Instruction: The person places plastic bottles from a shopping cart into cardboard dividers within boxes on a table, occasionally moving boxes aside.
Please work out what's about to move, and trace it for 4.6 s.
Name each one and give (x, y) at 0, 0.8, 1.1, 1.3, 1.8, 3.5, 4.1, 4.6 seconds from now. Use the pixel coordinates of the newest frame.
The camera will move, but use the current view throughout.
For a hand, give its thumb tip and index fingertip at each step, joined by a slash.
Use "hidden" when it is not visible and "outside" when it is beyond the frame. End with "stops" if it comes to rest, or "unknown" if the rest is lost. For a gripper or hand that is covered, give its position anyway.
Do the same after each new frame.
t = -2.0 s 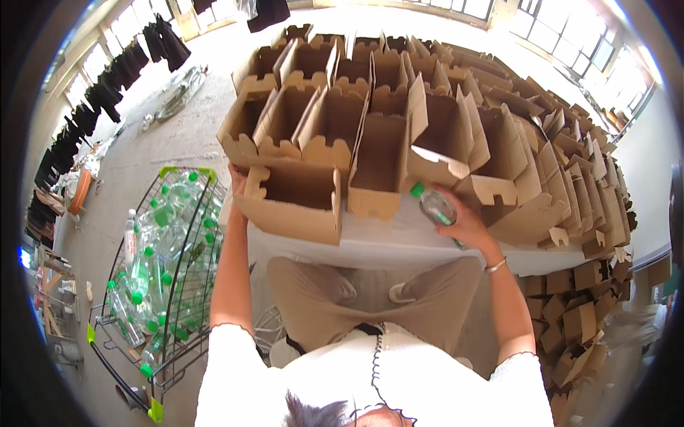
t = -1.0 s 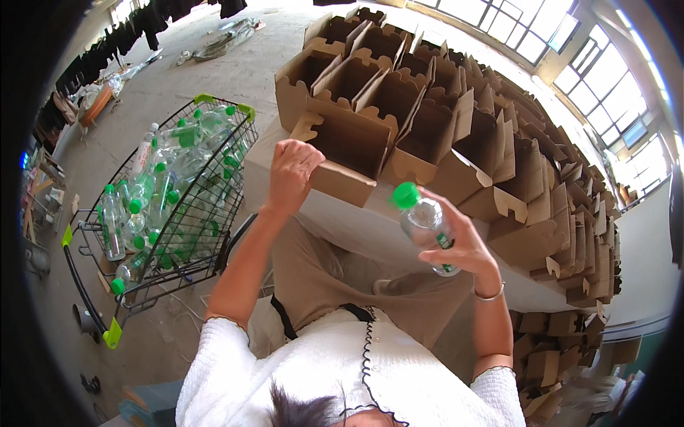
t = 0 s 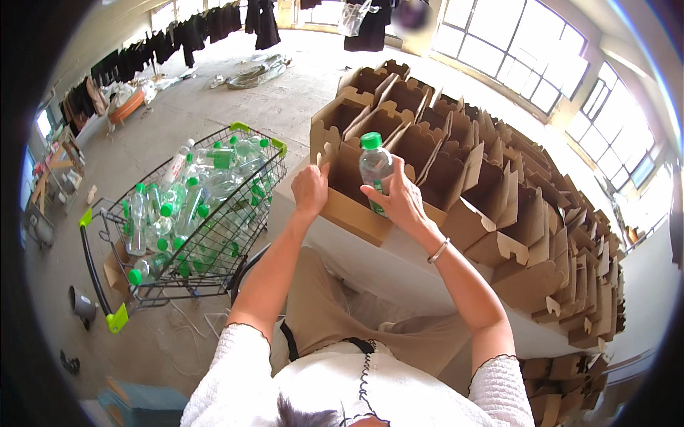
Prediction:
clear plastic bottle with green cap: (376, 173) (351, 193) (341, 196) (344, 192) (360, 197) stops
open cardboard box: (531, 272) (531, 272) (531, 272) (531, 272) (531, 272) (533, 255) (530, 247) (530, 247)
open cardboard box: hidden hidden hidden hidden hidden (569, 292) (571, 289) (573, 276)
left hand: (326, 164)/(318, 178) (326, 162)/(323, 179) (322, 166)/(318, 185) (328, 161)/(318, 178) (300, 170)/(322, 171) (329, 226)/(305, 196) (326, 223)/(305, 194) unknown
right hand: (363, 191)/(387, 162) (363, 208)/(368, 200) (364, 216)/(360, 207) (357, 202)/(359, 196) (398, 224)/(407, 203) (516, 285)/(541, 302) (540, 304)/(559, 322) (549, 286)/(570, 303)

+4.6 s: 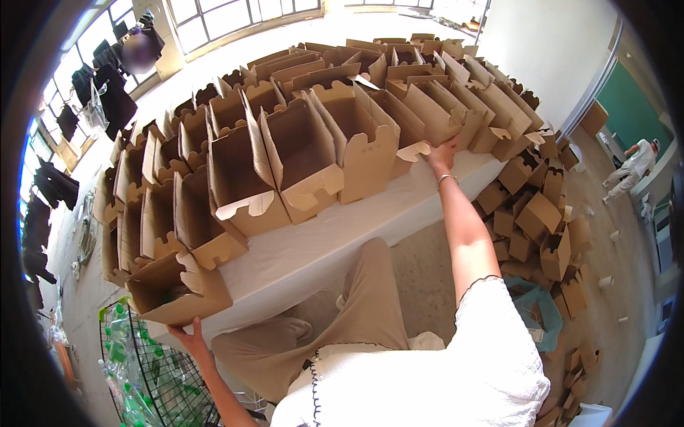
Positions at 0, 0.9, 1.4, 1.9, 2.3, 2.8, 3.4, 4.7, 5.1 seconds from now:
open cardboard box: (358, 139) (355, 129) (377, 132) (376, 133) (392, 122) (368, 129) (368, 129) hidden hidden
open cardboard box: (244, 176) (244, 176) (244, 176) (244, 176) (244, 176) (246, 173) (292, 175) (289, 161) (289, 161)
open cardboard box: (206, 219) (206, 219) (206, 219) (206, 219) (206, 219) (206, 219) (206, 219) (243, 228) (206, 274)
open cardboard box: (160, 221) (160, 221) (160, 221) (160, 221) (160, 221) (160, 221) (160, 221) (196, 215) (187, 233)
right hand: (422, 143)/(458, 135) (338, 175)/(395, 152) (363, 170)/(421, 150) (371, 172)/(423, 146) (388, 156)/(437, 137) (283, 209)/(268, 191) (342, 182)/(349, 172) (206, 195)/(199, 196) (149, 192)/(140, 205)

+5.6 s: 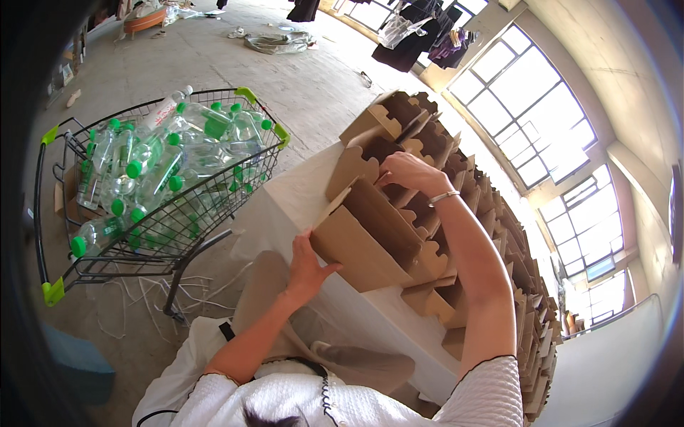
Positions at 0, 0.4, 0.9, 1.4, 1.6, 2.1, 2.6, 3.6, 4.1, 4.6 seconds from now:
clear plastic bottle with green cap: hidden hidden hidden (308, 270) (291, 264) (282, 220) (283, 219) hidden hidden hidden
small open cardboard box: (363, 237) (365, 236) (362, 236) (318, 260) (300, 260) (275, 209) (275, 207) (286, 150) (336, 120) (383, 128)
open cardboard box with tall flaps: (383, 117) (383, 117) (383, 117) (383, 117) (383, 117) (383, 117) (384, 127) (414, 289) (410, 295) (401, 303)
open cardboard box: (411, 201) (412, 215) (419, 208) stops
open cardboard box: (363, 162) (383, 173) (395, 178) stops
left hand: (339, 265)/(313, 228) (334, 264)/(312, 226) (305, 246)/(304, 240) (264, 247)/(291, 243) (242, 256)/(271, 242) (233, 220)/(255, 208) (233, 219)/(257, 209) (227, 172)/(259, 160) (288, 125)/(311, 124) (361, 151)/(358, 131)
right hand: (387, 184)/(384, 177) (418, 195)/(403, 180) (376, 269)/(386, 266) (367, 289)/(356, 281) (354, 280)/(342, 269) (345, 180)/(338, 166) (376, 142)/(390, 122) (443, 347)/(435, 329) (435, 348)/(428, 331) (424, 355)/(420, 341)

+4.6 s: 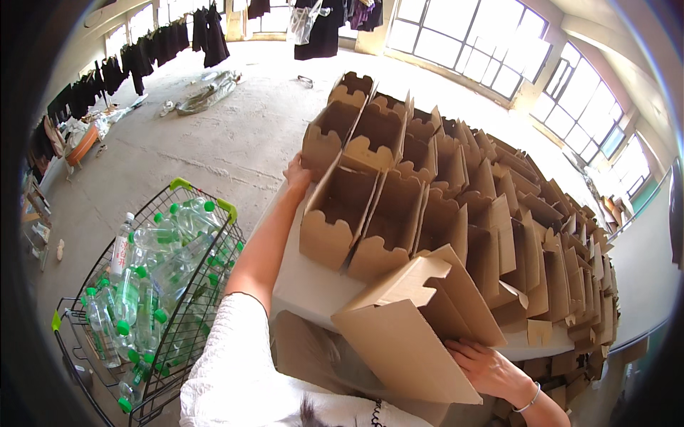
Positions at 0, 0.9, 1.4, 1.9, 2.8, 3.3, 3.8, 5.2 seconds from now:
open cardboard box with tall flaps: (419, 326) (376, 292) (377, 296) (387, 296) (368, 276) (368, 285) (360, 284) (368, 285)
clear plastic bottle with green cap: hidden hidden hidden hidden (142, 282) (132, 279) (187, 246) hidden
left hand: (319, 171)/(306, 152) (375, 337)/(395, 308) (371, 335)/(376, 322) (353, 299)/(324, 263) (150, 261)/(141, 260) (133, 275)/(120, 266) (209, 279)/(170, 227) (392, 280)/(400, 250)
right hand: (461, 372)/(452, 360) (431, 316)/(417, 306) (466, 310)/(458, 307) (436, 327)/(449, 304) (431, 319)/(433, 297) (424, 318)/(437, 294) (429, 304)/(443, 286) (424, 306)/(442, 284)

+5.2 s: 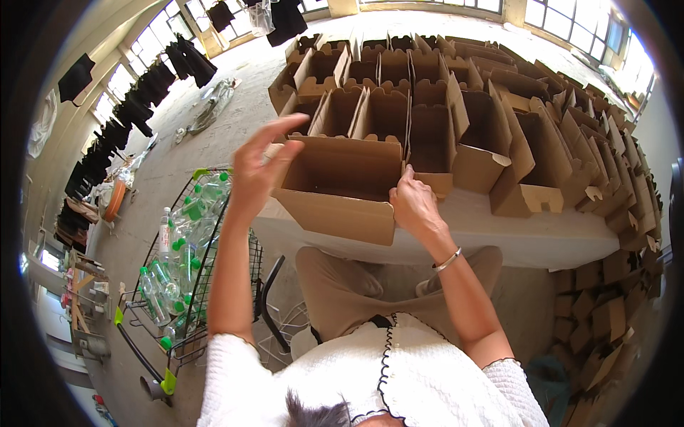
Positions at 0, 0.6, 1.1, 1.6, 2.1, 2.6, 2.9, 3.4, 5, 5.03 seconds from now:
open cardboard box with tall flaps: (342, 187) (350, 181) (341, 183) (337, 192) (338, 191) (336, 188) (344, 186) (342, 196) (285, 146) (285, 145)
left hand: (298, 147)/(300, 125) (311, 202)/(286, 173) (308, 196)/(299, 181) (292, 205)/(295, 199) (289, 214)/(294, 210) (302, 195)/(268, 187) (315, 206)/(303, 220) (354, 235)/(362, 224) (253, 169)/(267, 164) (253, 171)/(267, 166)
right hand: (395, 190)/(413, 169) (402, 178)/(416, 162) (416, 187)/(441, 153) (407, 191)/(414, 168) (394, 150)/(400, 156) (372, 125)/(385, 132) (362, 146)/(382, 141) (357, 162)/(350, 151) (292, 48)/(293, 43) (295, 47)/(297, 40)

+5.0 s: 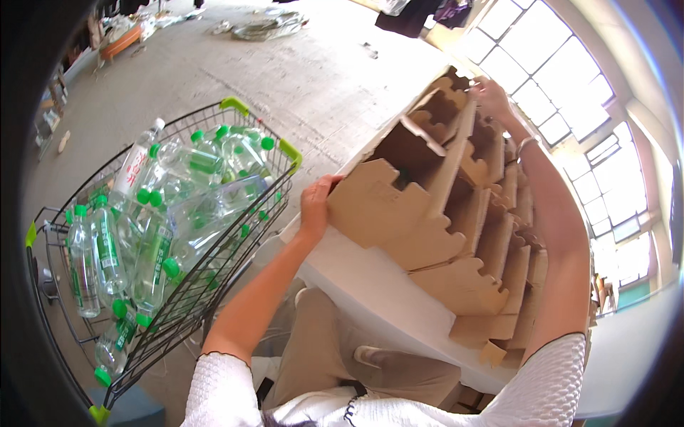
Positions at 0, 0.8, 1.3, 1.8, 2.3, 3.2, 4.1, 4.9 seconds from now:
open cardboard box with tall flaps: (387, 185) (391, 190) (381, 179) (374, 168) (373, 167) (396, 179) (434, 142) (437, 138)
open cardboard box with notched flaps: (455, 82) (448, 71) (527, 91) (492, 343) (441, 297) (425, 303) stops
left hand: (325, 178)/(342, 183) (324, 180)/(340, 184) (321, 175)/(337, 180) (319, 169)/(333, 174) (316, 169)/(329, 169) (370, 242)/(326, 207) (401, 160)/(368, 132) (405, 188)/(401, 152)
right hand: (471, 88)/(473, 81) (465, 56)/(470, 55) (623, 169)/(624, 160) (530, 380)/(539, 380) (499, 353)/(494, 338) (433, 133)/(434, 130) (463, 108)/(463, 109) (460, 104)/(462, 101)

